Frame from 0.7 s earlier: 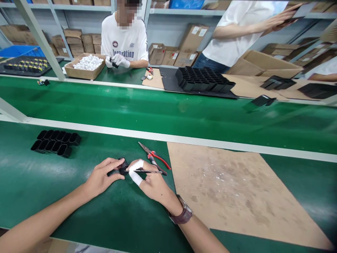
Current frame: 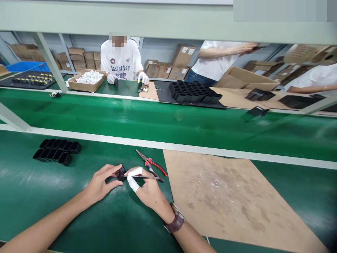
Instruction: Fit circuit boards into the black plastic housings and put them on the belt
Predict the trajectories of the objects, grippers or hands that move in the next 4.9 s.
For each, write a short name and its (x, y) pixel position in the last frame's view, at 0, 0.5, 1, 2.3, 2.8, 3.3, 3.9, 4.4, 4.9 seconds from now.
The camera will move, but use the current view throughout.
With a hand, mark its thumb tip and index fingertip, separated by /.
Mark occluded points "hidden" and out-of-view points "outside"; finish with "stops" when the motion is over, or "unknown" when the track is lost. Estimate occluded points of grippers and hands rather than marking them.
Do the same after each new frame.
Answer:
black plastic housing: (121, 174) (121, 174) (122, 173) (116, 170) stops
metal tweezers: (142, 177) (142, 175) (142, 178) (138, 177) (139, 176) (142, 174) (138, 186) (135, 163) (135, 163)
left hand: (121, 183)/(122, 166) (120, 183)/(123, 166) (121, 182)/(123, 165) (115, 178)/(115, 160) (115, 178)/(115, 160) (116, 177)/(115, 160) (115, 173)/(115, 159) (111, 174)/(117, 170) (112, 175)/(116, 173)
right hand: (130, 175)/(128, 178) (128, 176)/(127, 178) (128, 178)/(124, 177) (128, 178)/(128, 177) (128, 179)/(128, 174) (131, 175)/(130, 170) (137, 173)/(128, 167) (137, 176)/(126, 171) (134, 177)/(124, 172)

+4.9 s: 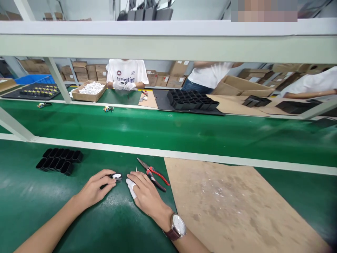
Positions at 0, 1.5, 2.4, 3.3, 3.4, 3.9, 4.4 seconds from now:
black plastic housing: (116, 178) (105, 165) (111, 173) (119, 183) (119, 183) (120, 185) (122, 186)
metal tweezers: (136, 171) (136, 171) (132, 182) (139, 185) (139, 185) (139, 184) (138, 179)
left hand: (113, 185)/(118, 182) (103, 165)/(104, 163) (110, 179)/(111, 164) (121, 194)/(123, 173) (121, 194)/(123, 172) (123, 195)/(125, 174) (123, 197)/(125, 175)
right hand: (136, 186)/(126, 182) (136, 188)/(124, 184) (133, 186)/(129, 182) (129, 187)/(129, 186) (130, 186)/(129, 186) (130, 186)/(127, 187) (128, 182)/(127, 185)

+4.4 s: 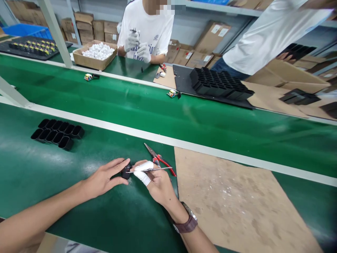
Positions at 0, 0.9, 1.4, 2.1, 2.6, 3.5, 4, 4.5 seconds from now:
black plastic housing: (126, 171) (126, 170) (126, 172) (127, 172) (124, 166) (125, 168) (121, 163) (114, 157)
metal tweezers: (150, 170) (153, 173) (152, 173) (151, 171) (158, 170) (151, 180) (154, 174) hidden
left hand: (125, 182)/(130, 161) (126, 179)/(130, 158) (126, 181)/(131, 161) (125, 184)/(132, 164) (124, 175)/(127, 157) (125, 178)/(128, 158) (121, 170)/(124, 153) (115, 164)/(119, 160)
right hand: (135, 171)/(132, 172) (137, 173)/(135, 172) (136, 174)/(133, 173) (133, 177)/(131, 176) (144, 166)/(143, 162) (134, 175)/(130, 174) (147, 168)/(138, 160) (143, 166)/(139, 160)

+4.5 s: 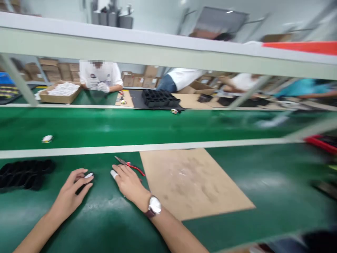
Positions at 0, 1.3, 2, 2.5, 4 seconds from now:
black plastic housing: (88, 176) (95, 173) (96, 174) (98, 161) (114, 133)
metal tweezers: hidden (105, 178) (105, 179) (114, 170) (115, 167)
left hand: (89, 183)/(93, 178) (92, 173)/(90, 170) (92, 174)/(92, 171) (96, 161)/(94, 158) (115, 136)/(115, 129)
right hand: (117, 177)/(112, 172) (113, 184)/(109, 187) (115, 184)/(107, 184) (120, 176)/(115, 175) (118, 177)/(116, 175)

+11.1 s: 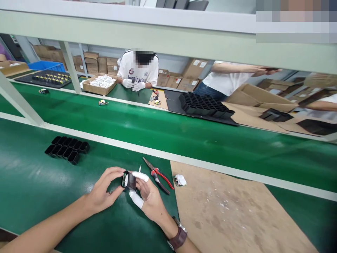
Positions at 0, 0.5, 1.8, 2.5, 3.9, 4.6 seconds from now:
black plastic housing: (130, 181) (131, 181) (128, 189) (142, 181) (134, 180) (131, 182)
left hand: (121, 185)/(124, 174) (125, 183)/(130, 176) (120, 181)/(124, 182) (117, 172)/(120, 175) (121, 177)/(122, 181) (128, 190)/(131, 170)
right hand: (131, 191)/(132, 174) (135, 193)/(135, 174) (131, 203)/(135, 177) (144, 189)/(147, 172) (133, 196)/(136, 175) (138, 188)/(135, 175)

